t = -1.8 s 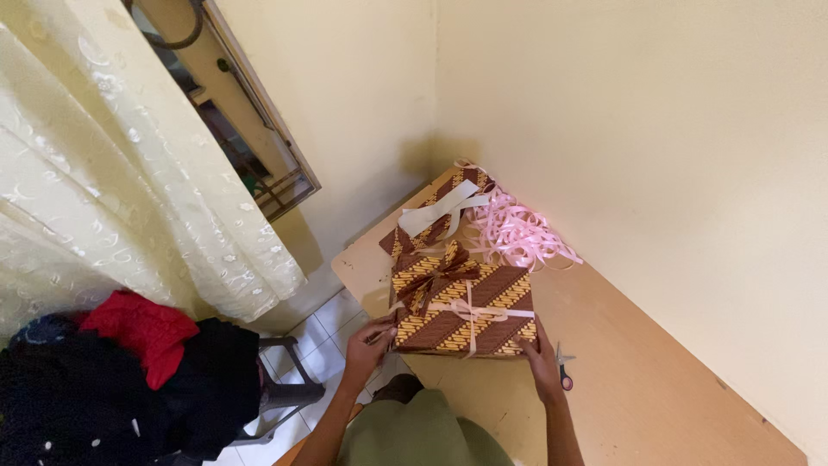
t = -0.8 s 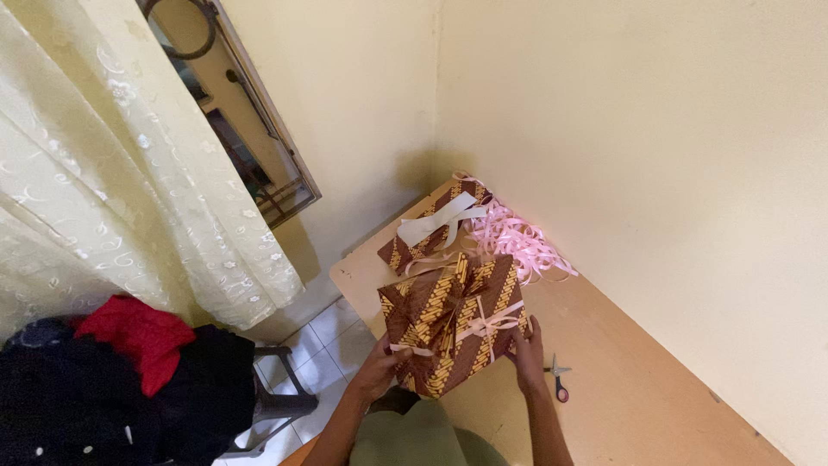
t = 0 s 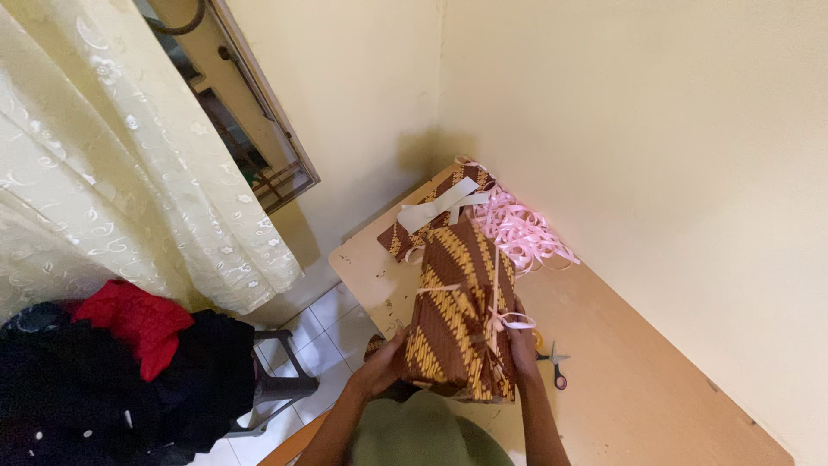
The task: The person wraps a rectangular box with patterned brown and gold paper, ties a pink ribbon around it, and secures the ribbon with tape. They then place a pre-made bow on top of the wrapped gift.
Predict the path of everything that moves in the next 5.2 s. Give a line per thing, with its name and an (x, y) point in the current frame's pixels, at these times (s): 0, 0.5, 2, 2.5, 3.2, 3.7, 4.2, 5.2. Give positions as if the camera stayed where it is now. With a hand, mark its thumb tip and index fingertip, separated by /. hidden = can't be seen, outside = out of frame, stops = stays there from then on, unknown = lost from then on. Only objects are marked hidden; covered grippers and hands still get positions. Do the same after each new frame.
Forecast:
large brown and gold gift box with pink ribbon and paper bow: (462, 311) (468, 313) (453, 299) (466, 321) (461, 330) (453, 315) (451, 316) (448, 296)
left hand: (400, 328)/(425, 325) (420, 343)/(422, 326) (425, 346)/(421, 323) (375, 302)/(386, 285) (377, 324)/(377, 292) (367, 313)/(370, 292) (361, 295)/(373, 284) (361, 297)/(373, 293)
right hand: (506, 318)/(507, 309) (525, 298)/(505, 295) (531, 328)/(518, 329) (553, 317)/(538, 324) (549, 321)/(525, 322) (543, 324)/(526, 313) (542, 330)/(526, 326) (533, 311)/(522, 324)

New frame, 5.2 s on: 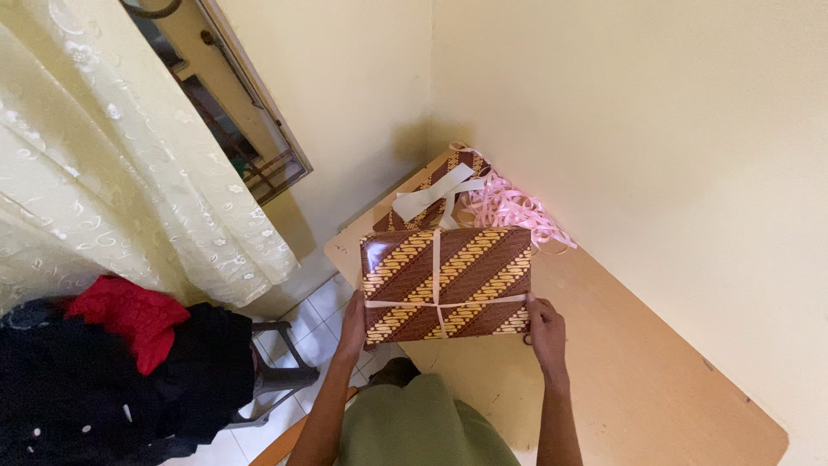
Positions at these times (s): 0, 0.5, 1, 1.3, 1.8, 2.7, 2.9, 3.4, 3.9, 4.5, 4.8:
large brown and gold gift box with pink ribbon and paper bow: (446, 285) (454, 286) (463, 294) (456, 313) (455, 323) (452, 297) (451, 295) (451, 299) (450, 324) (443, 322) (442, 322)
left hand: (360, 288)/(372, 284) (377, 289)/(370, 271) (443, 360)/(403, 279) (445, 386)/(432, 309) (441, 400)/(450, 336) (403, 316)/(388, 302) (406, 320)/(395, 307) (409, 336)/(396, 312) (413, 328)/(404, 323) (430, 340)/(431, 347) (441, 337)/(445, 347)
right hand: (531, 297)/(520, 311) (513, 302)/(524, 287) (508, 309)/(507, 301) (529, 299)/(508, 296) (506, 308)/(497, 316) (495, 316)/(509, 291) (489, 322)/(506, 289) (480, 326)/(502, 299) (486, 335)/(496, 302) (468, 307)/(458, 278) (468, 301)/(462, 281)

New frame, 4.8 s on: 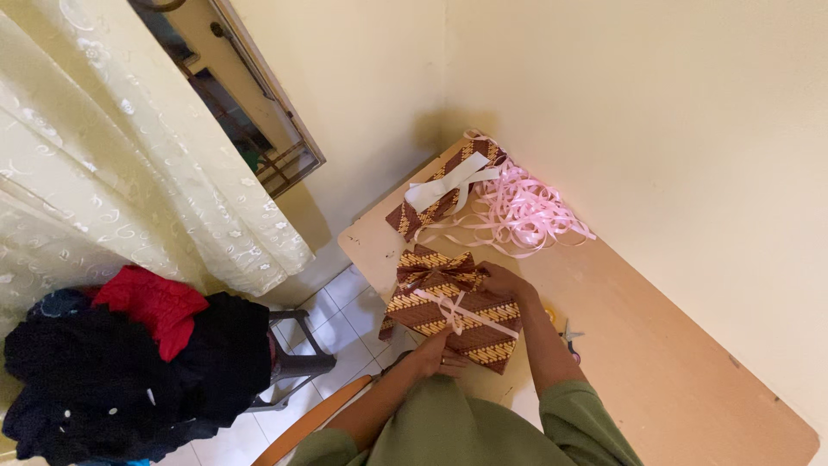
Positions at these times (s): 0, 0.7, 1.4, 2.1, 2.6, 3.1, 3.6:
large brown and gold gift box with pink ribbon and paper bow: (452, 308) (452, 306) (450, 299) (450, 292) stops
left hand: (450, 323)/(454, 333) (445, 317)/(457, 330) (442, 314)/(461, 328) (445, 312)/(441, 338) (446, 311)/(440, 333) (446, 312)/(444, 329) (446, 315)/(439, 351)
right hand: (479, 288)/(472, 267) (475, 282)/(467, 261) (480, 282)/(484, 262) (503, 318)/(513, 314) (500, 321)/(509, 316) (501, 320)/(507, 317) (504, 317)/(523, 307)

